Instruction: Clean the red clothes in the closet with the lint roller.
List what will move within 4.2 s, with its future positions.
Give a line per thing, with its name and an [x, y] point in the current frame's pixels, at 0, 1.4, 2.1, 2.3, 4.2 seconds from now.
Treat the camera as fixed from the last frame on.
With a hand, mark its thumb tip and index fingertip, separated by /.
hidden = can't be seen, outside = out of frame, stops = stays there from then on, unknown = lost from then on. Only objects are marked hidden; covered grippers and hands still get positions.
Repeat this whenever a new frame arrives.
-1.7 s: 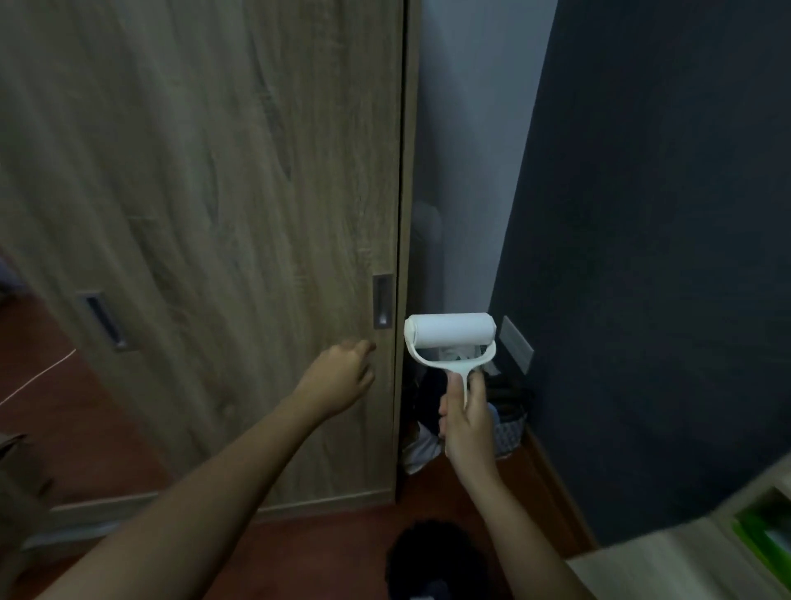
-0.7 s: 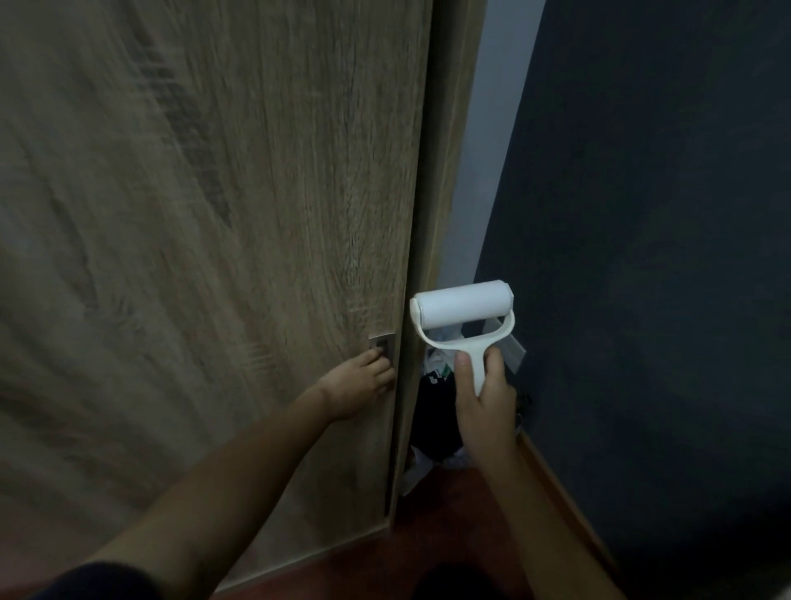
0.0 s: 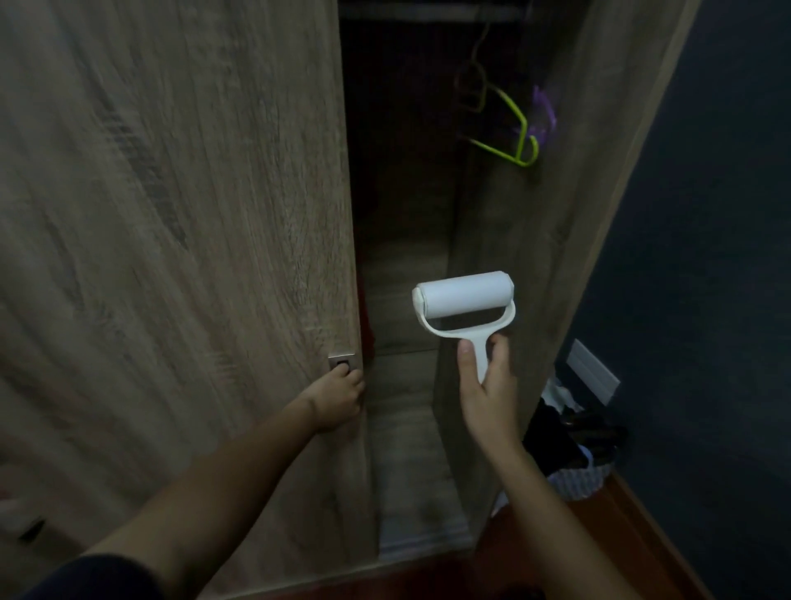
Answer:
white lint roller: [467, 313] [367, 295] [314, 252] [291, 245] [314, 296]
wooden sliding closet door: [179, 297] outside stops
red polo shirt with white trim: [366, 328] [282, 248] [273, 209] [282, 221] [276, 185]
left hand: [347, 401]/[338, 399] [255, 265]/[235, 259] [137, 211]/[100, 215] [134, 215]/[101, 225] [132, 212]/[108, 230]
right hand: [459, 342]/[465, 341] [371, 319]/[378, 314] [321, 274]/[322, 284] [300, 268]/[299, 277] [328, 292]/[332, 287]

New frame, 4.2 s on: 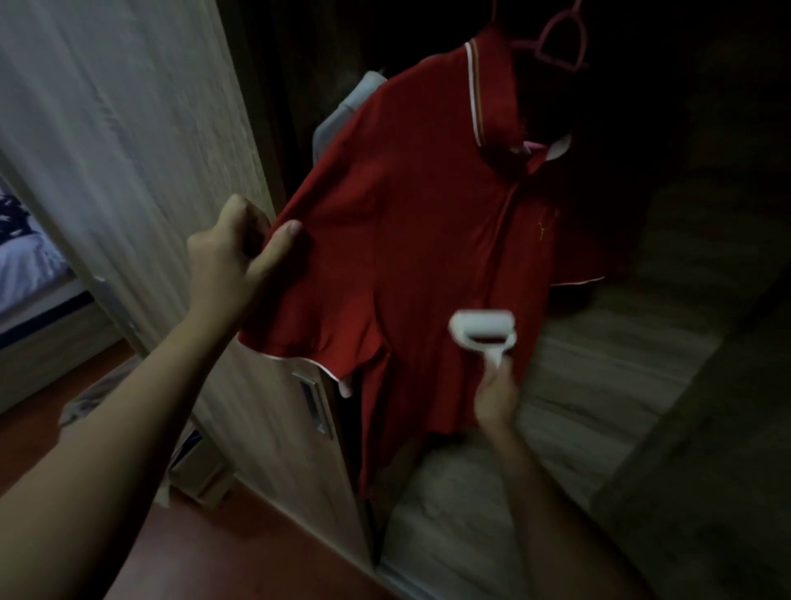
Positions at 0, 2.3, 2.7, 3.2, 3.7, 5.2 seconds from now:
white lint roller: [486, 336] hidden hidden hidden [437, 364] [463, 405]
red polo shirt with white trim: [433, 254] hidden hidden hidden [417, 248] [414, 303]

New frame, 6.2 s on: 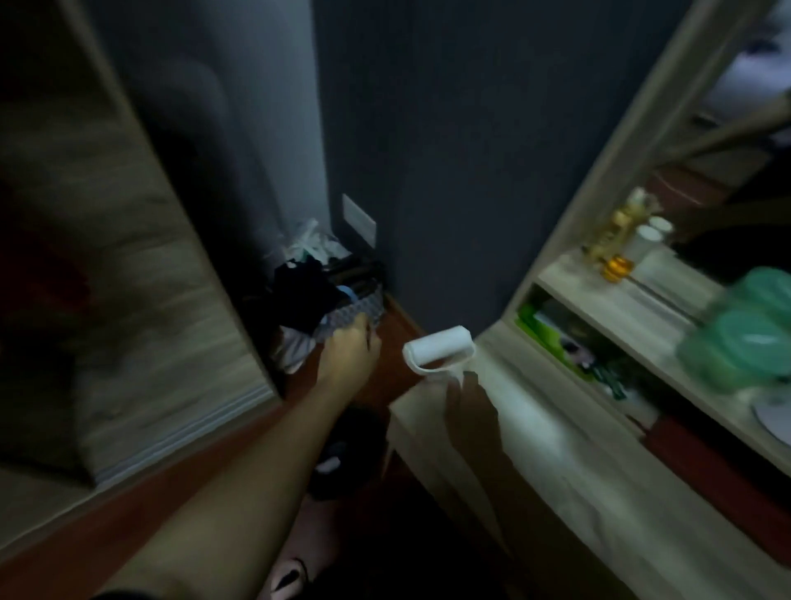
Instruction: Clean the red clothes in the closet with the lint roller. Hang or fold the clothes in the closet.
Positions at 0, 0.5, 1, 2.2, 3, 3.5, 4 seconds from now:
white lint roller: [441, 359] [567, 420] [561, 422] hidden hidden hidden hidden
left hand: [381, 335]/[374, 333] [513, 410]/[497, 385] [513, 420]/[497, 390] outside unknown
right hand: [457, 383]/[461, 384] [553, 442]/[571, 437] [564, 453]/[573, 449] outside unknown

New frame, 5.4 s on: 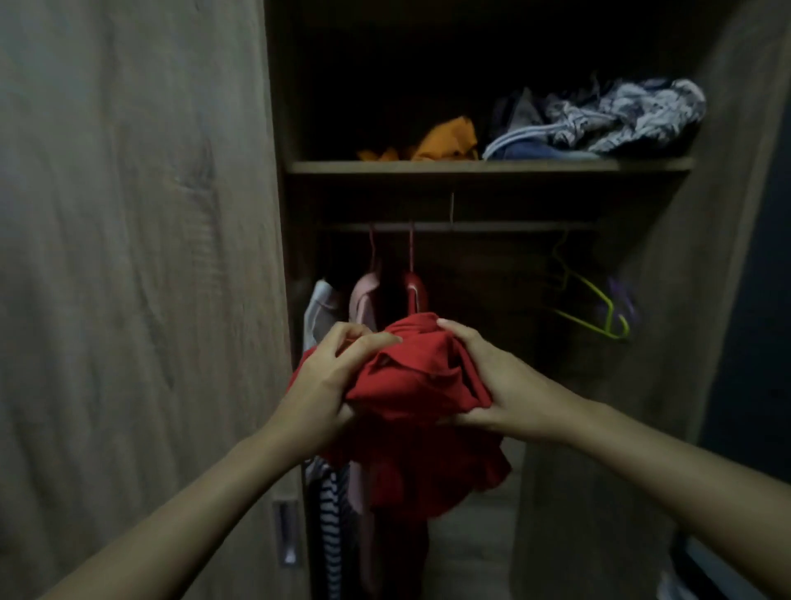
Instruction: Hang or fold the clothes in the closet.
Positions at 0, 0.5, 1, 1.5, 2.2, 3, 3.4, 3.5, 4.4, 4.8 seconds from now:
red polo shirt with yellow trim: [414, 402] [508, 503] outside [542, 536] [488, 497] [552, 523] [568, 502] [570, 493] [619, 450] [565, 456]
lime green hanger: [591, 303] [591, 303] [591, 303] [591, 303] [591, 303] [591, 303] [591, 303] [591, 303] [579, 297] [512, 309]
left hand: [382, 391]/[404, 343] [407, 441]/[427, 424] [447, 473]/[461, 449] [545, 376]/[546, 369] [504, 331]/[499, 335] [445, 395]/[438, 376] [458, 360]/[450, 353] [473, 351]/[462, 353] [575, 266]/[562, 275] [512, 296]/[509, 301]
right hand: [447, 419]/[434, 327] [518, 456]/[537, 410] [612, 431]/[627, 403] [595, 502]/[557, 437] [528, 474]/[526, 425] [622, 438]/[639, 419] [674, 400]/[648, 402] [678, 385]/[632, 386] [644, 355]/[605, 332] [595, 364]/[567, 342]

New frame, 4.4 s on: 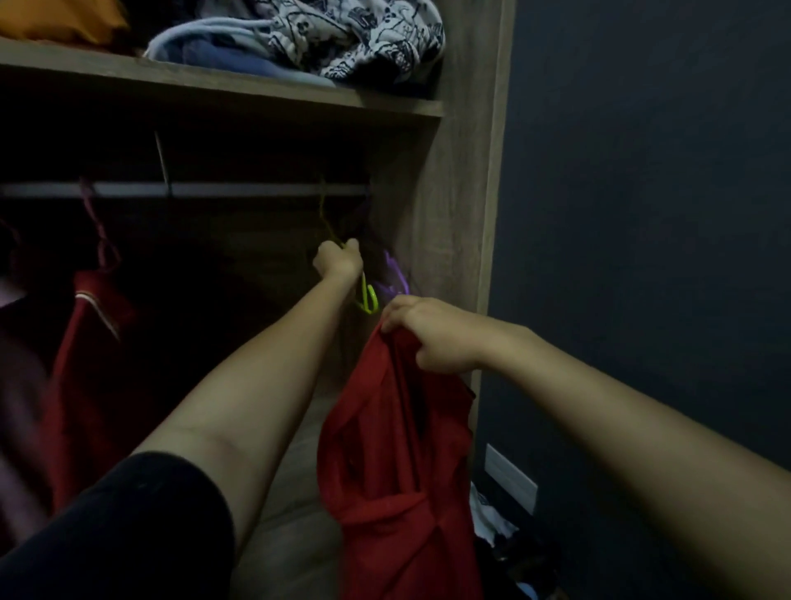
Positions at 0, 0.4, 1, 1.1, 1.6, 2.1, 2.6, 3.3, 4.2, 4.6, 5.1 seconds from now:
red polo shirt with white trim: [93, 408] [93, 408] [93, 408] [93, 408] [93, 408] [93, 408] [93, 408] [93, 408] [93, 408] [93, 408] [82, 482]
red polo shirt with yellow trim: [402, 476] [347, 499] [293, 484] [290, 479] outside [382, 562] [372, 587] outside outside [215, 566] [234, 450]
lime green hanger: [358, 278] [261, 312] outside outside [183, 411] [206, 390] [312, 414] [273, 430] [230, 390] [215, 353] [251, 233]
left hand: [347, 241]/[337, 253] [256, 293]/[259, 298] outside outside [13, 439]/[36, 382] [352, 564]/[307, 502] outside/[193, 523] [108, 466]/[103, 438] [8, 447]/[29, 407] [47, 418]/[58, 387] [89, 327]/[9, 292]
right hand: [418, 348]/[379, 325] [370, 368]/[341, 342] [310, 330]/[300, 293] [306, 325]/[297, 286] [189, 326]/[233, 325] [197, 301]/[255, 310] [299, 350]/[340, 346] [291, 360]/[324, 373] [321, 321]/[305, 339] [219, 323]/[239, 304] [198, 259]/[211, 256]

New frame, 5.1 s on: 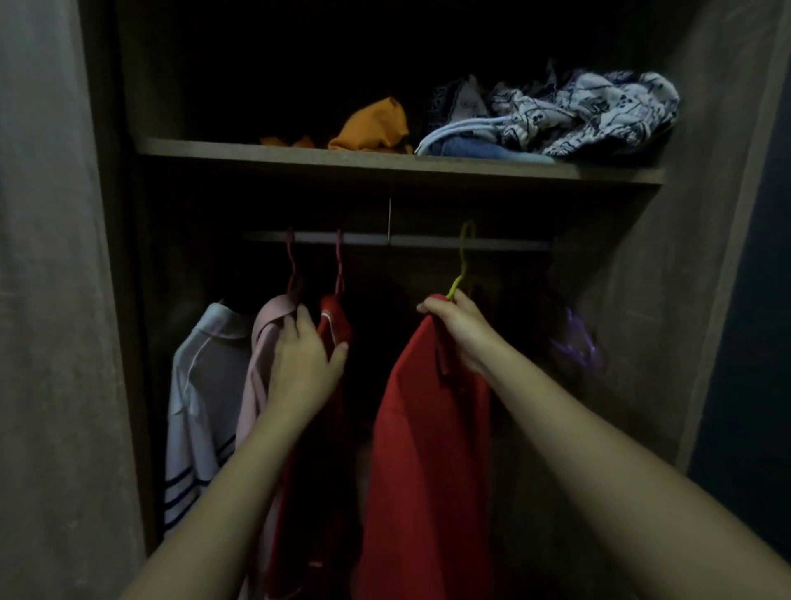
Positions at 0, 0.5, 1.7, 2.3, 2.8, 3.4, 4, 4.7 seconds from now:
red polo shirt with white trim: [319, 458] [335, 426] [310, 408] stops
red polo shirt with yellow trim: [426, 470] [431, 437] [504, 443] stops
lime green hanger: [457, 285] [421, 276] [414, 280] stops
orange T-shirt: [371, 127] [371, 127] [367, 83] [448, 301] [568, 529] [535, 549] [566, 588] [677, 576]
left hand: [339, 342]/[300, 310] [334, 354]/[333, 322] [327, 64]/[333, 60] [461, 64]/[489, 49] [522, 384]/[513, 364] [514, 506]/[488, 489] [498, 405]/[482, 408] [588, 308]/[576, 326]
right hand: [416, 302]/[423, 300] [413, 297]/[405, 303] [408, 55]/[407, 69] outside/[550, 6] [608, 348]/[584, 333] [657, 329]/[666, 333] [701, 389]/[682, 379] [682, 372]/[662, 356]

